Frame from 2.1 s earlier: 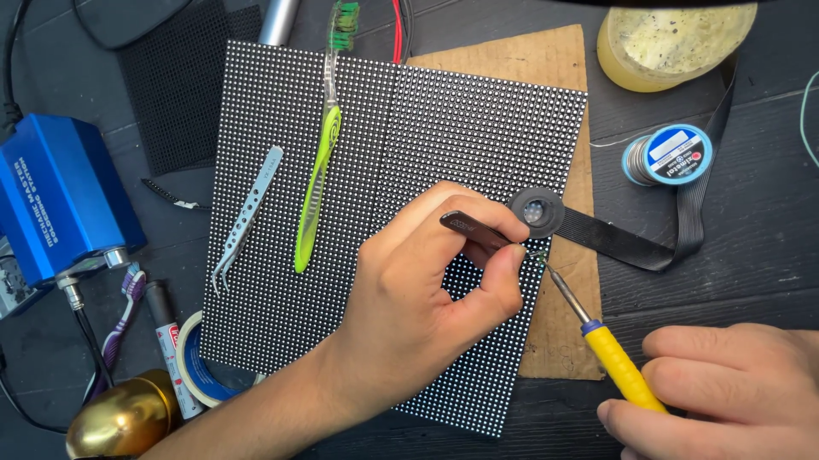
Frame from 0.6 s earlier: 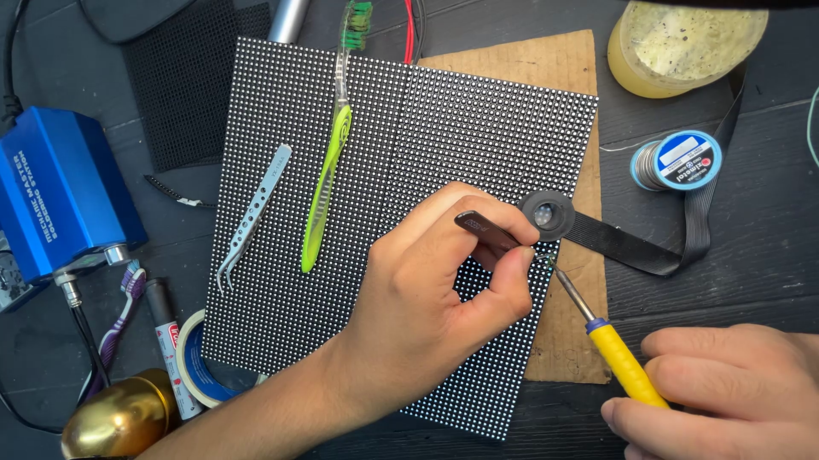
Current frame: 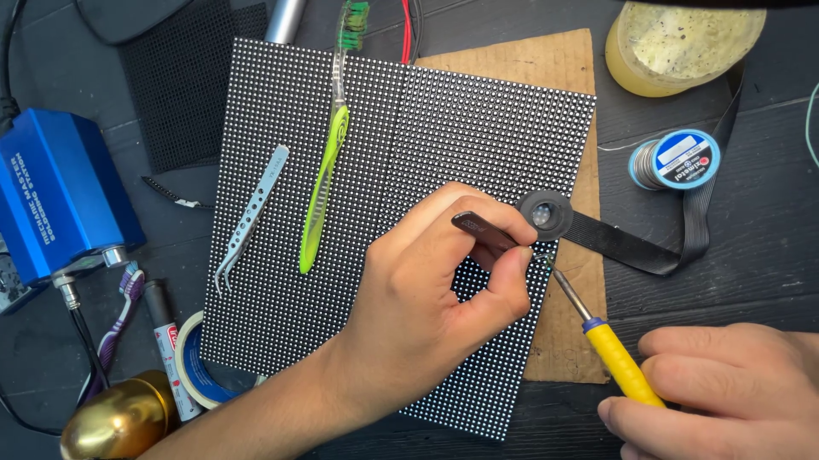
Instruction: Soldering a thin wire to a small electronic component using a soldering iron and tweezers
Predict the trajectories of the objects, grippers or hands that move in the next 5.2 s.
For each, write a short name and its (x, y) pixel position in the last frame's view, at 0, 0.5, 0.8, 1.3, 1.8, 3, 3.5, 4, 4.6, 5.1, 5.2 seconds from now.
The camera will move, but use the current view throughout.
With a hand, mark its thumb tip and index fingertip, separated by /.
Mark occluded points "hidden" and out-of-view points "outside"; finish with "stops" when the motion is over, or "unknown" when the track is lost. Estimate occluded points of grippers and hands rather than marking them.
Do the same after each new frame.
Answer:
yellow and blue soldering iron: (623, 365) (629, 370) (640, 377) (621, 383) (617, 368) (610, 362) stops
left hand: (523, 251)/(527, 237) (520, 252)/(524, 238) (507, 252)/(511, 240) (503, 247)/(506, 233) (508, 240)/(511, 231) (510, 240)/(514, 226) stops
right hand: (625, 440)/(611, 406) (629, 445)/(613, 412) outside/(623, 414) (607, 418)/(626, 416) (607, 404)/(620, 400) (599, 395)/(613, 393) (601, 393)/(613, 394) (598, 396)/(610, 392) (600, 393)/(617, 394) stops

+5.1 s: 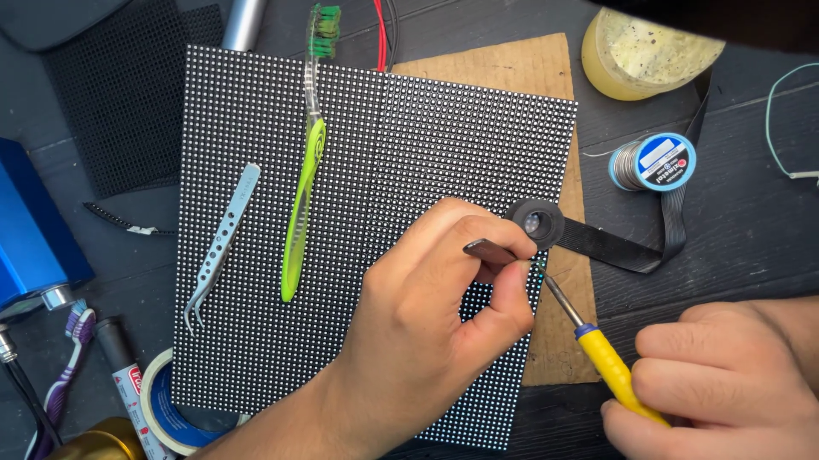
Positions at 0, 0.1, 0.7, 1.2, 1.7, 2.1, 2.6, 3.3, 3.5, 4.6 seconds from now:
yellow and blue soldering iron: (616, 372) (615, 372) (616, 372) (616, 371) (614, 373) (623, 381) (632, 393) (640, 399) (637, 401) (642, 406)
black tweezers: (495, 254) (495, 254) (496, 255) (496, 255) (495, 256) (497, 255) (503, 258) (515, 261) stops
left hand: (518, 261)/(524, 248) (518, 261)/(524, 248) (516, 261)/(522, 248) (519, 261)/(525, 248) (519, 261)/(525, 248) (519, 261)/(525, 248) (527, 262)/(536, 254) (537, 262)/(550, 255) (542, 260)/(554, 256) (550, 266)/(554, 252)
right hand: (615, 406)/(624, 403) (615, 405)/(625, 403) (610, 407)/(622, 402) (612, 404)/(624, 401) (614, 408)/(622, 402) (613, 410)/(632, 410) (610, 400)/(736, 431) (621, 414)/(761, 435) (619, 424)/(751, 437) (624, 418)/(765, 444)

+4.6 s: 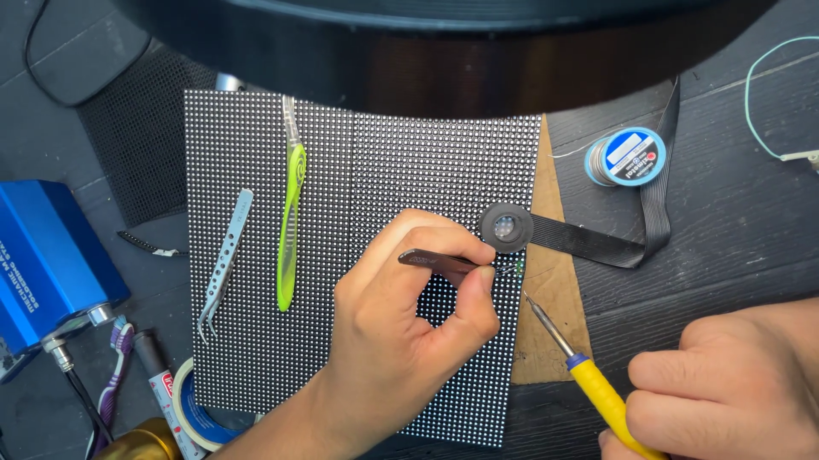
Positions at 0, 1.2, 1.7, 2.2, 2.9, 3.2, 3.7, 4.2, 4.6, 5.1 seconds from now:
yellow and blue soldering iron: (605, 400) (615, 416) (612, 415) (612, 414) (609, 406) stops
black tweezers: (448, 263) (458, 274) (458, 274) (458, 273) (453, 270) (455, 272) stops
left hand: (486, 268)/(485, 254) (490, 286)/(496, 276) (490, 287)/(496, 277) (490, 284)/(496, 273) (484, 283)/(490, 269) (485, 280)/(491, 272) stops
right hand: (590, 412)/(724, 436) outside/(626, 450) outside/(625, 446) outside/(625, 445) (607, 441)/(623, 439) stops

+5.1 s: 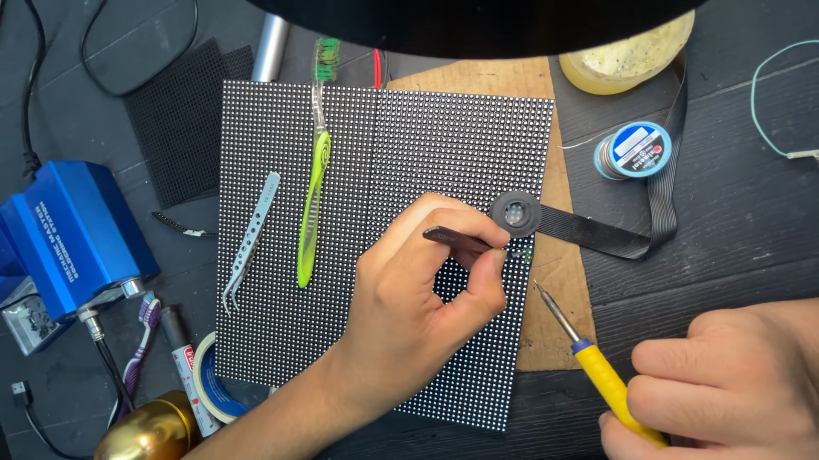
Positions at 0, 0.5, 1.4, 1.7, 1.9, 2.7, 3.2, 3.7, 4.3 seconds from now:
yellow and blue soldering iron: (609, 382) (610, 384) (652, 314) (572, 267) (531, 251) (525, 242) (536, 242) (541, 243) (536, 234)
black tweezers: (466, 243) (448, 236) (445, 283) (435, 351) (417, 352) (459, 362) (477, 400) (478, 403) (484, 404)
small round black magnifier loupe: (516, 215) (516, 215) (516, 215) (516, 215) (516, 215) (480, 295) (492, 300) (491, 309) (490, 307)
left hand: (493, 252)/(498, 240) (483, 254)/(488, 239) (484, 300)/(484, 290) (470, 365)/(477, 352) (444, 364)/(453, 350) (478, 345)/(468, 341) (490, 349)/(481, 357) (490, 350)/(487, 354) (495, 352)/(495, 356)
right hand: (604, 412)/(623, 409) (607, 413)/(623, 415) (660, 444)/(619, 366) (533, 342)/(512, 322) (518, 334)/(481, 308) (509, 313)/(488, 301) (521, 330)/(493, 302) (534, 345)/(502, 304) (528, 336)/(491, 298)

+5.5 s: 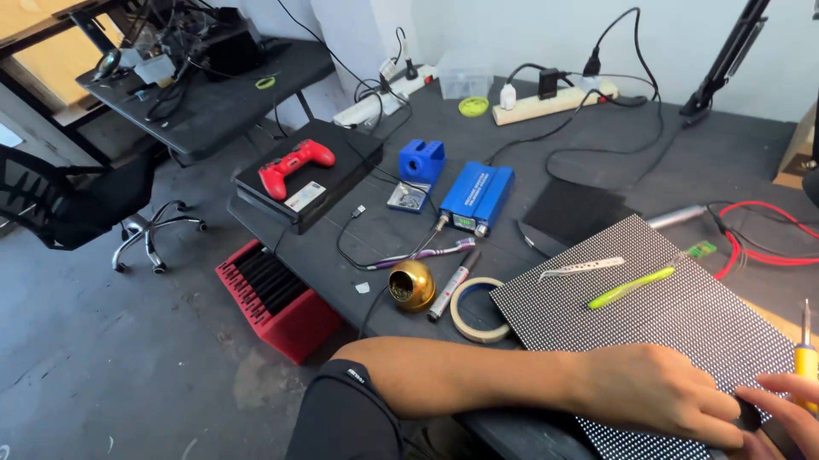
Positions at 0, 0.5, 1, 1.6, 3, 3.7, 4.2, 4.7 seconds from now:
yellow and blue soldering iron: hidden (817, 378) (812, 380) (807, 369) outside (810, 389) (678, 331) (697, 279)
black tweezers: hidden hidden hidden (692, 450) (656, 327) (658, 319) (658, 328) (658, 328)
small round black magnifier loupe: hidden (754, 411) (749, 412) (748, 408) (741, 425) stops
left hand: (712, 424)/(719, 434) (716, 418)/(715, 430) (718, 418)/(717, 429) (727, 408)/(711, 411) (687, 318)/(712, 315) (672, 324)/(721, 317) (691, 363)/(715, 383) (698, 333)/(743, 303)

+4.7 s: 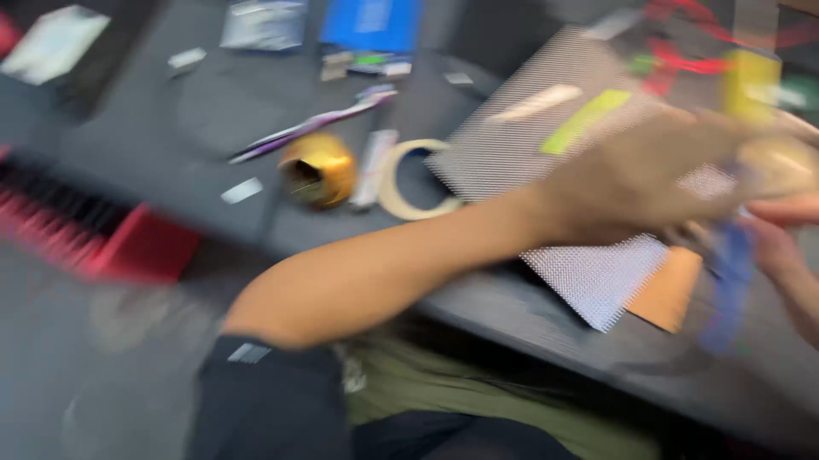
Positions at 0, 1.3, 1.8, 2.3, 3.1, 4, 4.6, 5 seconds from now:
yellow and blue soldering iron: (749, 115) (731, 158) (726, 169) (734, 171) (727, 234) (734, 179) (719, 188) (726, 187)
blue spool of solder wire: hidden (786, 261) (789, 247) (801, 247) (795, 288) (800, 257) (792, 254) (790, 254)
left hand: (755, 190)/(799, 138) (726, 137)/(711, 136) (720, 152)/(704, 152) (714, 157)/(717, 144) (755, 261)/(739, 261) (727, 180)/(722, 169) (714, 192)/(712, 181) (722, 191)/(717, 181)
right hand: (755, 228)/(753, 212) (742, 269)/(734, 248) (740, 258)/(722, 242) (736, 248)/(735, 237) (735, 290)/(732, 277) (736, 250)/(746, 247) (730, 248)/(738, 243) (727, 250)/(738, 244)

